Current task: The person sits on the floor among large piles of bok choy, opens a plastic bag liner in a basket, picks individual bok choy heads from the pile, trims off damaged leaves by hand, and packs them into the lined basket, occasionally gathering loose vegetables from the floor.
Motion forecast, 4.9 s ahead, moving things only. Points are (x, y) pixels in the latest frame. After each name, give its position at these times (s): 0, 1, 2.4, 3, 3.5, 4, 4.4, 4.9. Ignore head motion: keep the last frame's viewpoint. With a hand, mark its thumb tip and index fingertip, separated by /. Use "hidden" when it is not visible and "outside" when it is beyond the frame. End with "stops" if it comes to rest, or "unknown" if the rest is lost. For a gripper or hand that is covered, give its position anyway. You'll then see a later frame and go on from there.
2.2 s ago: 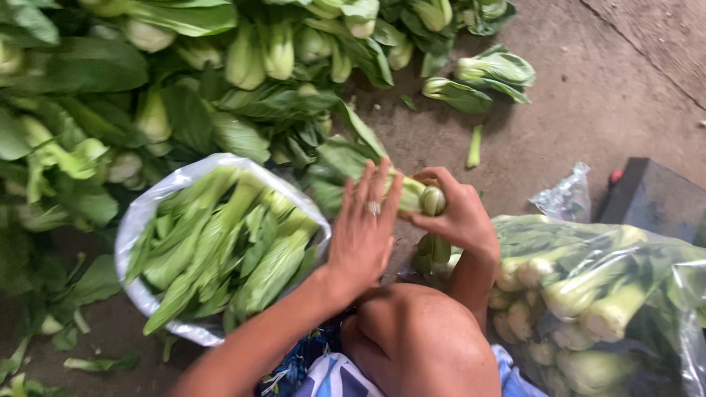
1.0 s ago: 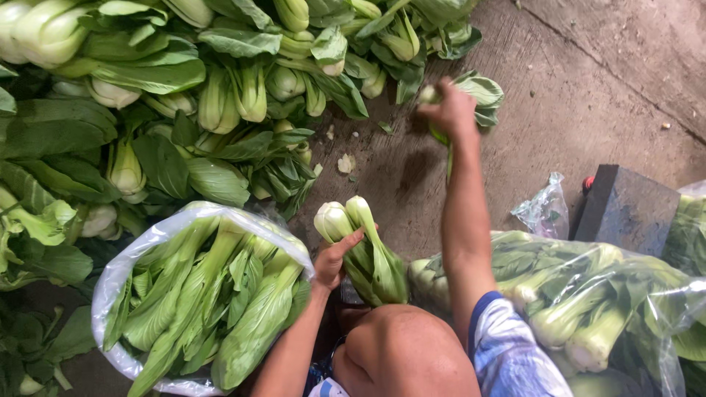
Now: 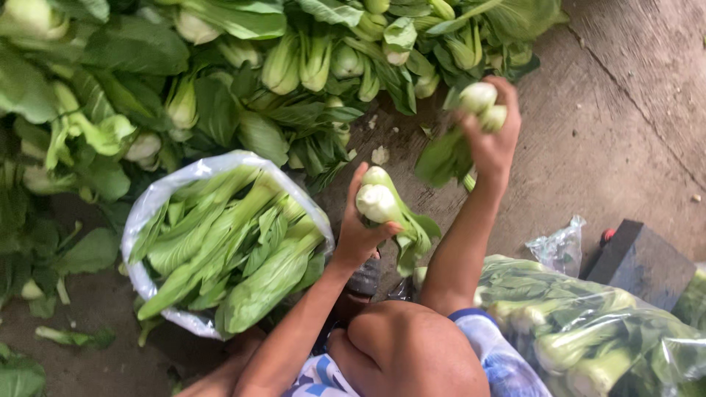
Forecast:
clear plastic bag of bok choy: (226, 245) (226, 245) (222, 209) (221, 223) (240, 232) (257, 244) stops
bunch of bok choy: (392, 215) (388, 172) (242, 246) (241, 264) (248, 274) (257, 269) stops
pair of small bok choy heads: (466, 127) (378, 144) hidden hidden hidden hidden hidden hidden
bunch of four bok choy heads: hidden hidden hidden hidden hidden outside outside (93, 124)
left hand: (396, 229)/(370, 172) (415, 208)/(345, 132) (237, 309)/(251, 285) (220, 330)/(237, 315) (220, 330)/(238, 324) (143, 223)/(179, 238) (102, 227)/(118, 227) (147, 178)/(95, 53)
right hand: (465, 115)/(484, 80) (414, 203)/(402, 113) (273, 277)/(194, 216) (250, 314)/(191, 253) (261, 301)/(200, 258) outside outside (36, 166)/outside

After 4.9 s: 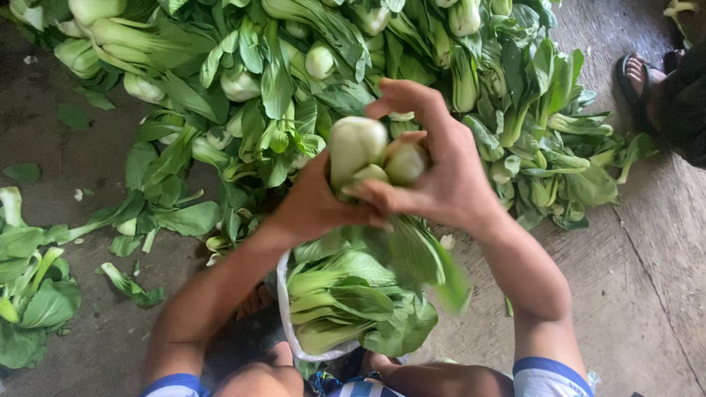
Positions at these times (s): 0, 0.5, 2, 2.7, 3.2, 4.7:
bunch of four bok choy heads: (381, 176) (344, 184) (321, 214) (340, 202) (354, 205) (393, 189)
left hand: (387, 218)/(372, 132) (366, 217)/(345, 169) (342, 239)/(330, 182) (351, 245)/(315, 165) (332, 272)/(320, 167) (326, 268)/(327, 147)
right hand: (356, 189)/(385, 82) (379, 165)/(381, 117) (388, 128)/(397, 83) (371, 211)/(398, 144) (359, 248)/(398, 139) (359, 246)/(407, 158)

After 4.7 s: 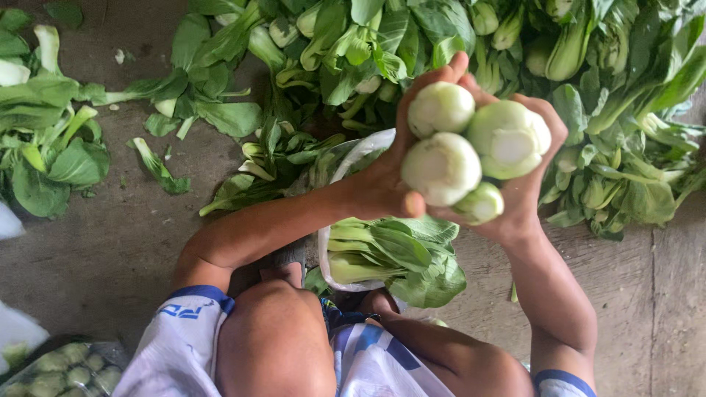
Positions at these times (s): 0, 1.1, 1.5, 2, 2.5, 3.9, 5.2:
clear plastic bag of bok choy: (375, 226) (382, 223) (373, 224) (372, 231) (369, 230) (372, 226) (391, 223)
bunch of four bok choy heads: (472, 149) (401, 192) (397, 200) (389, 207) (359, 197) stops
large bok choy head: hidden (474, 148) (474, 148) (474, 148) (474, 148) (474, 148) (465, 133)
left hand: (411, 213)/(439, 75) (366, 146)/(357, 147) (362, 146)/(352, 146) (356, 152)/(346, 151) (345, 150)/(333, 151) (411, 205)/(430, 169) (443, 146)/(429, 89)
right hand: (425, 199)/(528, 115) (382, 232)/(374, 168) (361, 215)/(355, 152) (337, 231)/(338, 176) (392, 183)/(389, 150) (459, 199)/(472, 175) (452, 148)/(476, 120)

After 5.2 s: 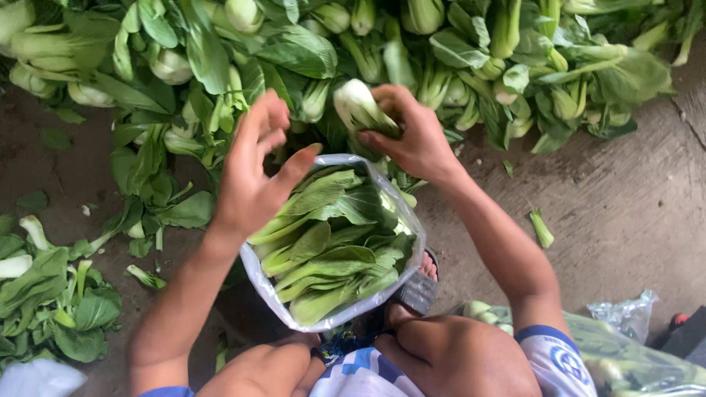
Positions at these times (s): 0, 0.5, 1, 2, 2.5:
large bok choy head: (366, 116) (180, 111) (245, 130) (193, 153) (249, 168)
bok choy head: hidden (318, 112) (291, 101) (211, 119) (240, 114)
bok choy head: hidden hidden hidden (353, 100) (399, 65)
left hand: (312, 155)/(283, 107) (196, 112)/(175, 91) (290, 149)/(280, 64) (198, 152)/(149, 68) (297, 195)/(210, 82)
right hand: (362, 137)/(372, 97) (325, 123)/(299, 88) (300, 61)/(303, 38) (344, 120)/(363, 86) (378, 91)/(398, 23)

